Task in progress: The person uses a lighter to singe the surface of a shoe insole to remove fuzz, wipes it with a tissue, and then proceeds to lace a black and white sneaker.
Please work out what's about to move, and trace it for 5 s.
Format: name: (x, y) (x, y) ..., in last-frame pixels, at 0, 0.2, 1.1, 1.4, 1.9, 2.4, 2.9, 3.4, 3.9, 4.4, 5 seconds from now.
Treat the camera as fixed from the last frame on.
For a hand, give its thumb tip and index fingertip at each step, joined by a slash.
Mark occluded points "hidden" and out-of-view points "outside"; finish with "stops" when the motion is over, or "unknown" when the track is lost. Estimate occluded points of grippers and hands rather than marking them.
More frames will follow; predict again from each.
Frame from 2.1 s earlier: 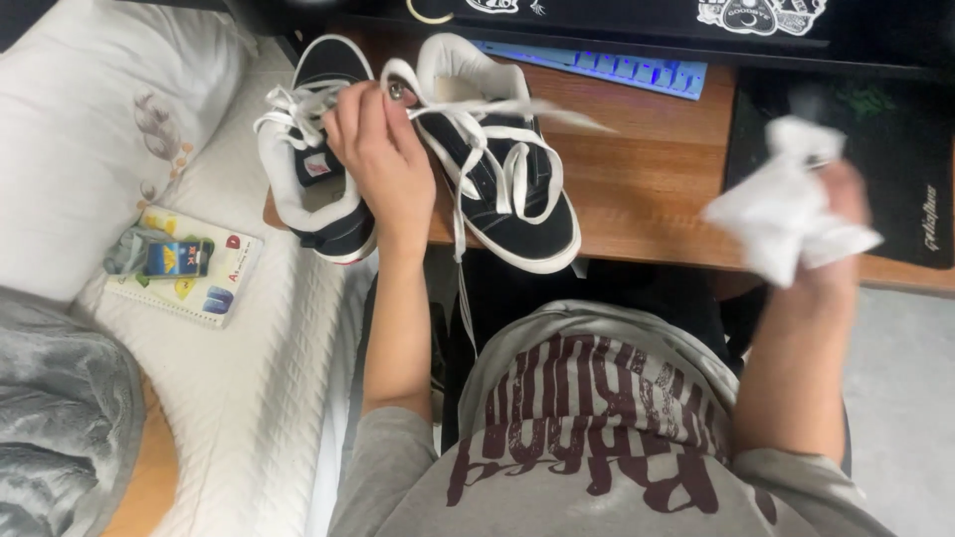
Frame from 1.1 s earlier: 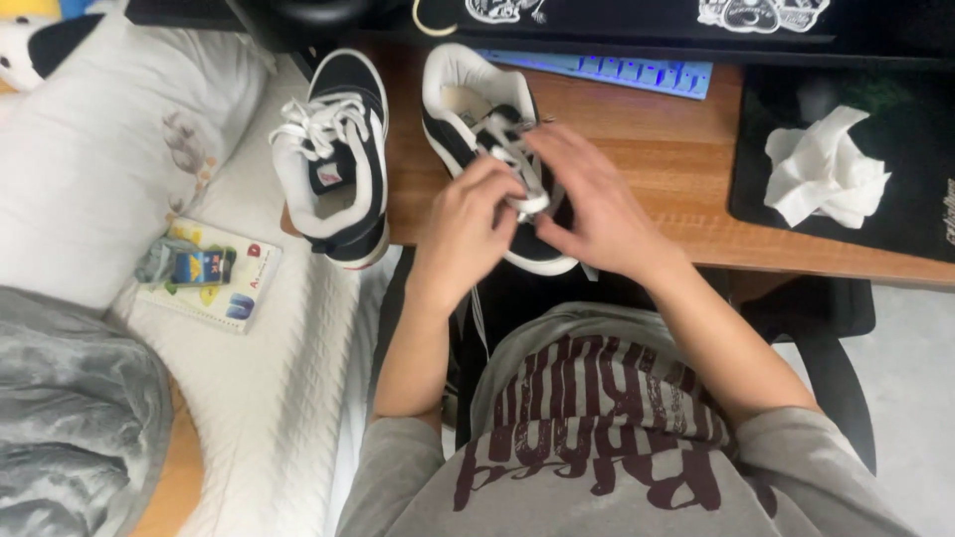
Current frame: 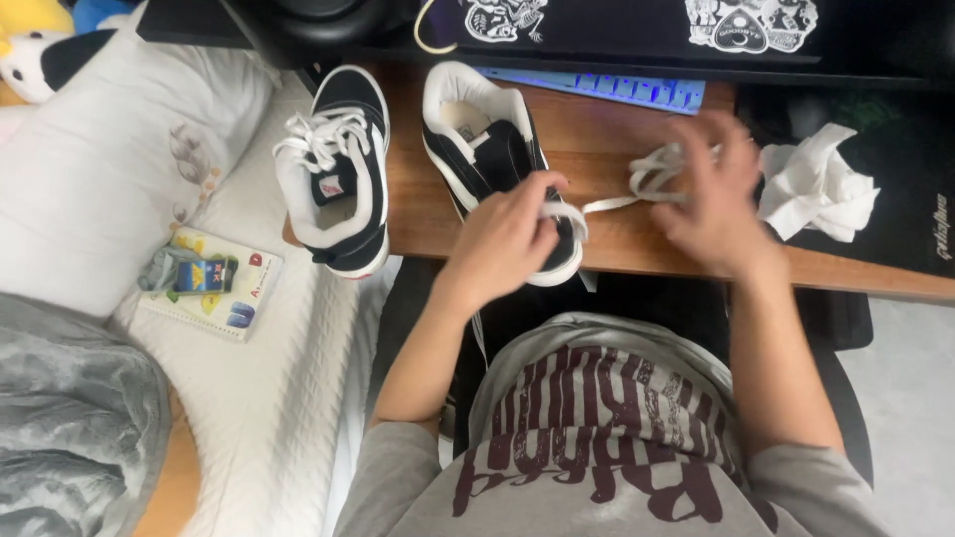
white shoelace: (645, 179) (670, 181) (671, 176) (671, 174) (668, 176) (678, 173) (679, 173) (677, 176) (677, 176) (661, 184) (665, 180)
left hand: (545, 225)/(562, 192) (558, 235)/(571, 197) (546, 192)/(527, 196) (545, 184)/(527, 192) (539, 191)/(527, 190) (528, 199)/(527, 193) (530, 200)/(527, 194) (530, 201)/(527, 193) (526, 191)/(528, 184) (526, 187)/(532, 183) (506, 172)/(521, 168)
right hand: (651, 213)/(660, 131) (574, 261)/(570, 173) (614, 202)/(591, 172) (595, 199)/(585, 198) (588, 197)/(582, 209) (567, 191)/(572, 183) (565, 188)/(571, 182) (553, 198)/(562, 191) (555, 193)/(561, 184) (710, 152)/(698, 141) (773, 124)/(773, 111)

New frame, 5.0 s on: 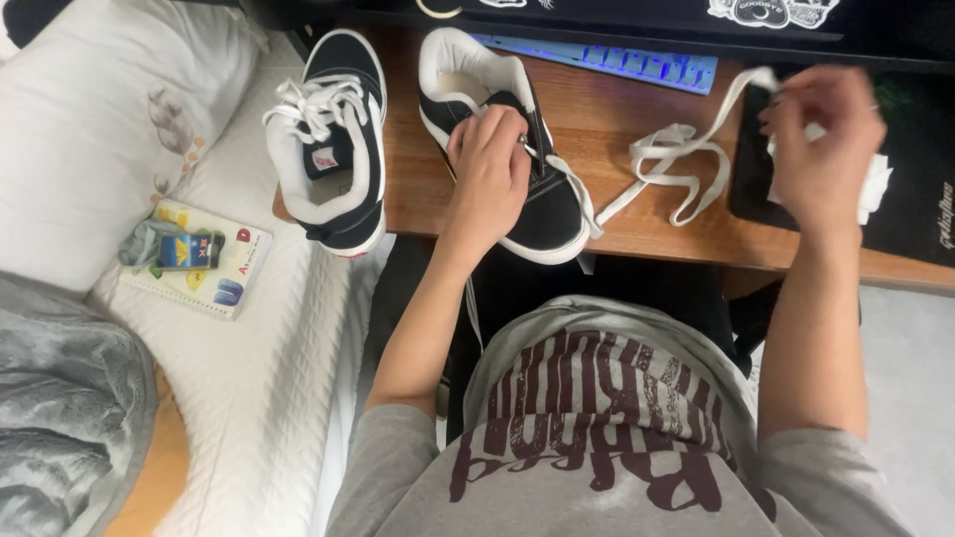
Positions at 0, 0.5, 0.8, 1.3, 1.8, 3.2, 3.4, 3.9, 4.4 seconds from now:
black and white sneaker: (503, 146) (504, 147) (496, 146) (482, 148) (481, 148) (489, 154) (490, 155) (496, 154) (499, 157)
white shoelace: (675, 161) (653, 163) (659, 166) (653, 166) (654, 168) (664, 170) (667, 169) (672, 168) (678, 162)
left hand: (511, 148)/(528, 145) (464, 149)/(492, 134) (472, 159)/(487, 148) (479, 171)/(485, 148) (482, 183)/(492, 164) (512, 202)/(501, 184) (515, 203)/(498, 178) (514, 195)/(492, 175) (518, 197)/(487, 184)
right hand: (790, 105)/(792, 92) (676, 170)/(667, 150) (548, 210)/(545, 208) (528, 208)/(537, 210) (528, 210)/(537, 215) (529, 190)/(512, 180) (528, 201)/(508, 182) (531, 197)/(515, 182) (523, 195)/(512, 191)

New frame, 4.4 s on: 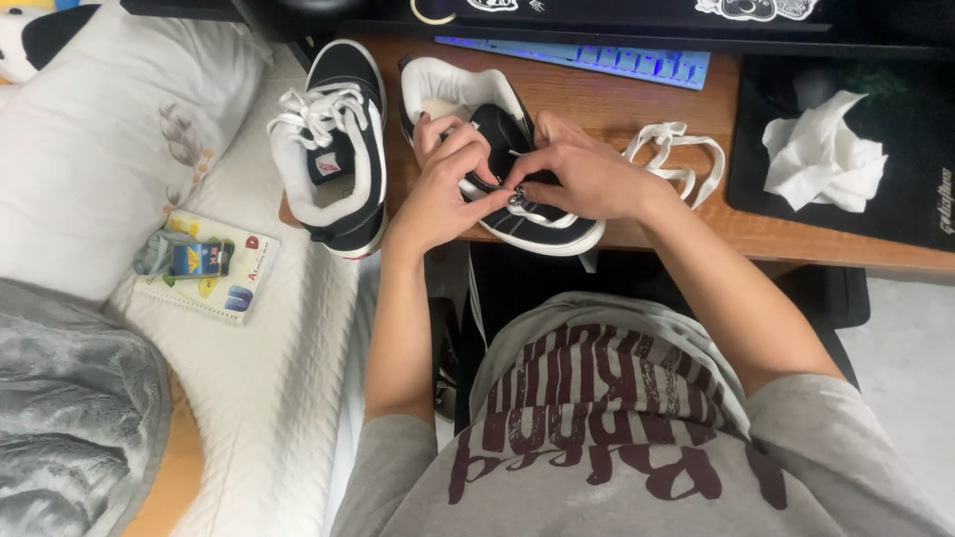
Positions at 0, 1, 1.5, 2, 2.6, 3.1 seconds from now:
left hand: (518, 196)/(488, 183) (507, 164)/(498, 170) (514, 138)/(514, 136) (525, 138)/(525, 129) (506, 126)/(502, 117) (523, 126)/(521, 116)
right hand: (524, 194)/(513, 190) (528, 155)/(537, 148) (536, 141)/(535, 132) (532, 130)/(529, 120) (536, 124)/(531, 112) (539, 127)/(568, 118)

